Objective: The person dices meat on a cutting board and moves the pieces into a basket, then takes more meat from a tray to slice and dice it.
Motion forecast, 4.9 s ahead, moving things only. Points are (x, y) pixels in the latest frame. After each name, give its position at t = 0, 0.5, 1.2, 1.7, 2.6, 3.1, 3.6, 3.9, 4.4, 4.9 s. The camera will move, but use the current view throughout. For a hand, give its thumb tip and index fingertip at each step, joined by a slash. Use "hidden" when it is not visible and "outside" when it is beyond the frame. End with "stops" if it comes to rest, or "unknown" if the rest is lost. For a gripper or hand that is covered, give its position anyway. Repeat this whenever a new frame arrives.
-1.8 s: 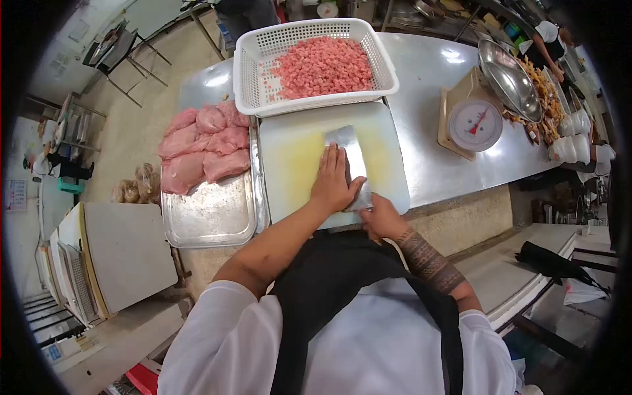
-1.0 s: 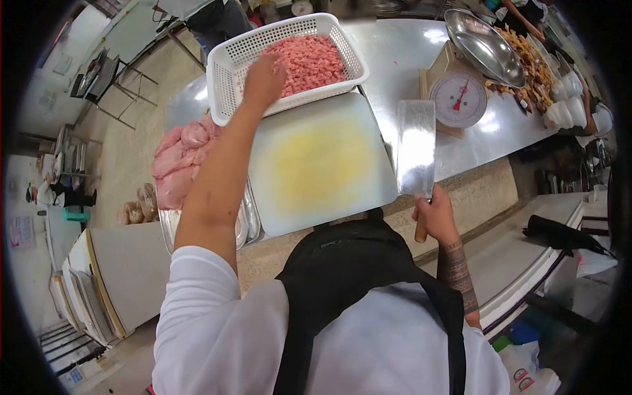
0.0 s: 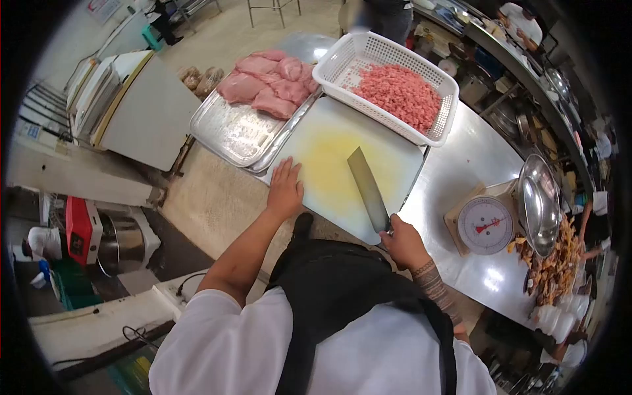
steel cleaver: (369, 193) (372, 191) (266, 80) (226, 63) (243, 51) (263, 53) (259, 46) (289, 66) (297, 112) (295, 106)
left hand: (300, 184)/(298, 164) (283, 164)/(280, 151) (242, 79)/(243, 73) (251, 55)/(248, 63) (252, 39)/(255, 44) (269, 30)/(271, 44) (234, 66)/(238, 53) (231, 99)/(249, 73) stops
right hand: (383, 233)/(392, 227) (385, 229)/(390, 222) (284, 97)/(287, 91) (250, 72)/(252, 67) (253, 42)/(255, 40) (278, 41)/(279, 38) (279, 38)/(282, 32) (302, 78)/(312, 74) (295, 144)/(305, 147) (293, 136)/(302, 138)

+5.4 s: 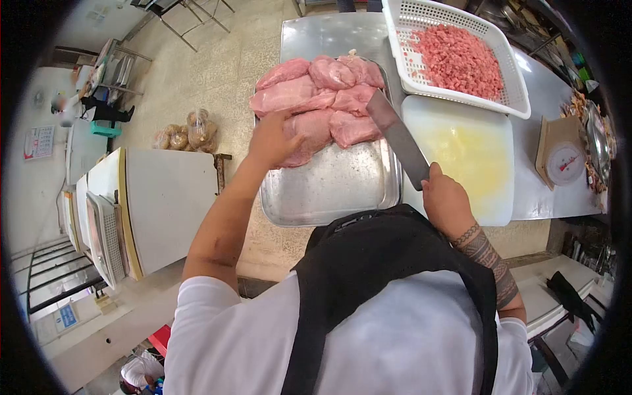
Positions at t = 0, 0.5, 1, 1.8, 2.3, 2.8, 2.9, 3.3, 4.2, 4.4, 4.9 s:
steel cleaver: (400, 141) (402, 138) (407, 152) (416, 152) (432, 158) (394, 141) (378, 132) (350, 127) (354, 127) (352, 125) (330, 121)
long slab of raw pork: (306, 135) (307, 141) (313, 162) (312, 157) (312, 156) (311, 156) (312, 156) (308, 158) (288, 164) stops
left hand: (301, 138)/(284, 110) (302, 170)/(280, 129) (315, 192)/(285, 157) (313, 187)/(286, 152) (309, 187)/(282, 146) (304, 174)/(281, 147) (300, 172)/(281, 147) (297, 162)/(281, 145) (373, 143)/(362, 128) (372, 141)/(359, 126) (363, 126)/(347, 126)
right hand: (426, 184)/(434, 176) (430, 181)/(437, 174) (435, 195)/(442, 190) (440, 194)/(449, 189) (463, 199)/(465, 189) (442, 170)/(441, 159) (434, 155)/(433, 146) (411, 127)/(403, 121) (406, 137)/(397, 125) (402, 135)/(396, 125) (374, 122)/(378, 121)

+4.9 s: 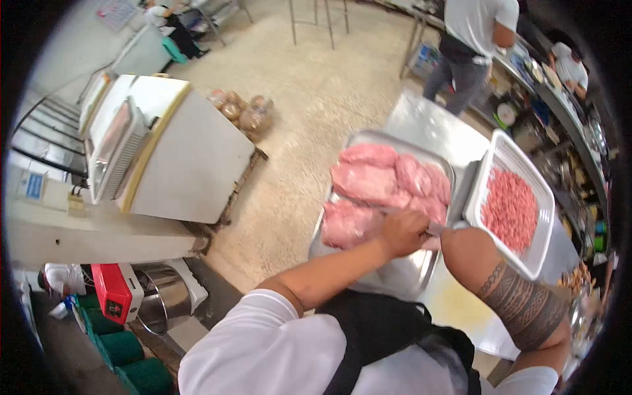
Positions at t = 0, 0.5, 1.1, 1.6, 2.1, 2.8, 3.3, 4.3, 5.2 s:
steel cleaver: (420, 223) (427, 202) (413, 125) (457, 206) (463, 264) (453, 289) (426, 300) (466, 312) (495, 309)
long slab of raw pork: (349, 224) (349, 224) (349, 224) (349, 224) (376, 251) (372, 253) (360, 248) (401, 294) (441, 321)
folded chunk of raw pork: (429, 212) (429, 212) (429, 212) (429, 212) (429, 212) (429, 212) (429, 212) (433, 241) (479, 286)
left hand: (432, 236)/(421, 229) (432, 206)/(423, 201) (430, 165)/(420, 166) (370, 192)/(364, 180) (356, 277)/(371, 233) (352, 281)/(359, 237) (340, 231)/(332, 246) (383, 313)/(385, 296) (419, 350)/(425, 339)
right hand: (450, 246)/(452, 246) (453, 200)/(457, 199) (445, 153)/(442, 146) (495, 211)/(498, 204) (470, 298)/(474, 300) (455, 325)/(459, 321) (442, 327)/(446, 325) (465, 342)/(467, 335) (483, 345)/(488, 337)

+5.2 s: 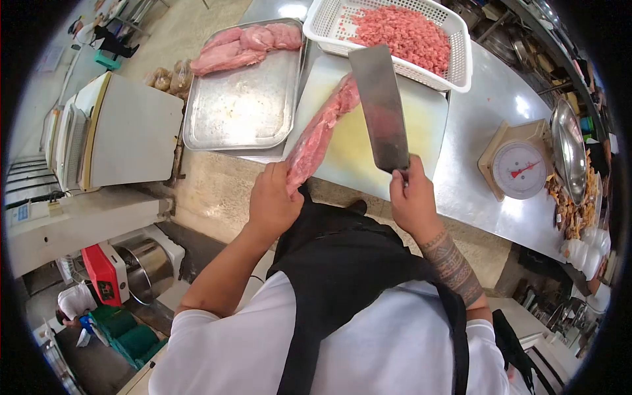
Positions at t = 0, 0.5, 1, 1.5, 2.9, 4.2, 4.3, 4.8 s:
steel cleaver: (380, 111) (341, 72) (334, 70) (361, 82) (421, 164) (416, 142) (416, 144) (410, 138)
long slab of raw pork: (310, 148) (318, 142) (316, 142) (283, 129) (239, 103) stops
folded chunk of raw pork: (346, 94) (359, 74) (355, 78) (349, 95) (366, 107) (365, 118) (355, 108) (366, 130)
left hand: (292, 191)/(288, 171) (307, 195)/(300, 172) (306, 195)/(299, 166) (256, 158)/(267, 131) (363, 98)/(361, 97) (320, 135)/(333, 116) (314, 111)/(324, 94) (359, 126)/(357, 106)
right hand: (395, 174)/(401, 161) (356, 134)/(364, 118) (346, 133)/(354, 120) (385, 130)/(389, 118) (404, 222)/(416, 207) (429, 200)/(431, 188) (430, 203)/(432, 191) (424, 197)/(429, 183)

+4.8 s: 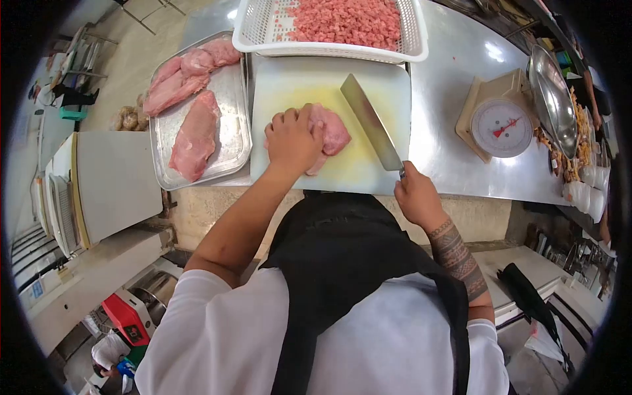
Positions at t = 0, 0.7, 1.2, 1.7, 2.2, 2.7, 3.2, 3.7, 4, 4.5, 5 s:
steel cleaver: (372, 124) (326, 117) (326, 117) (336, 131) (334, 131) (334, 131) (307, 108) (322, 123) (326, 127) (326, 133) (334, 130)
folded chunk of raw pork: (318, 135) (329, 137) (333, 140) (328, 137) (326, 138) (326, 136) (323, 135) (319, 135) stops
left hand: (316, 127)/(308, 107) (315, 128)/(312, 111) (316, 127)/(312, 114) (314, 130)/(310, 115) (314, 127)/(307, 113) (307, 133)/(304, 115) (310, 130)/(304, 117) (306, 131)/(302, 116) (309, 132)/(303, 115) (307, 130)/(301, 117) (301, 133)/(299, 116)
right hand: (400, 183)/(402, 167) (371, 175)/(371, 162) (367, 171)/(366, 159) (386, 192)/(385, 180) (374, 186)/(374, 172) (385, 192)/(384, 181) (348, 155)/(346, 142) (371, 180)/(371, 169) (373, 182)/(374, 168) (370, 190)/(373, 179) (380, 190)/(385, 182)

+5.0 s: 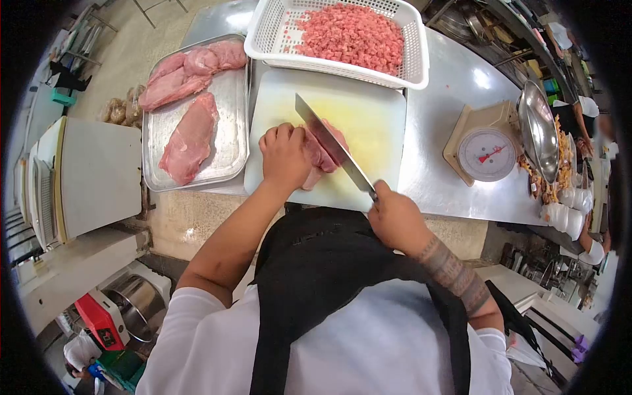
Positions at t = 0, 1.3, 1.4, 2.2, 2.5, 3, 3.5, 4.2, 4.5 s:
steel cleaver: (336, 147) (332, 161) (334, 163) (309, 131) (322, 156) (300, 134) (317, 148) (306, 156) (307, 149)
folded chunk of raw pork: (320, 151) (319, 148) (319, 149) (316, 151) (317, 152) (316, 150) (307, 152) stops
left hand: (302, 147)/(301, 130) (301, 156)/(301, 135) (301, 157)/(302, 135) (296, 155)/(295, 138) (297, 156)/(298, 136) (296, 154)/(294, 138) (269, 83)/(266, 78) (280, 77)/(279, 96) (284, 73)/(279, 90)
right hand: (376, 208)/(380, 200) (375, 220)/(379, 212) (376, 225)/(380, 216) (345, 188)/(350, 179) (364, 220)/(369, 211) (335, 188)/(336, 177) (356, 214)/(361, 207) (338, 204)/(343, 195) (338, 194)/(342, 187)

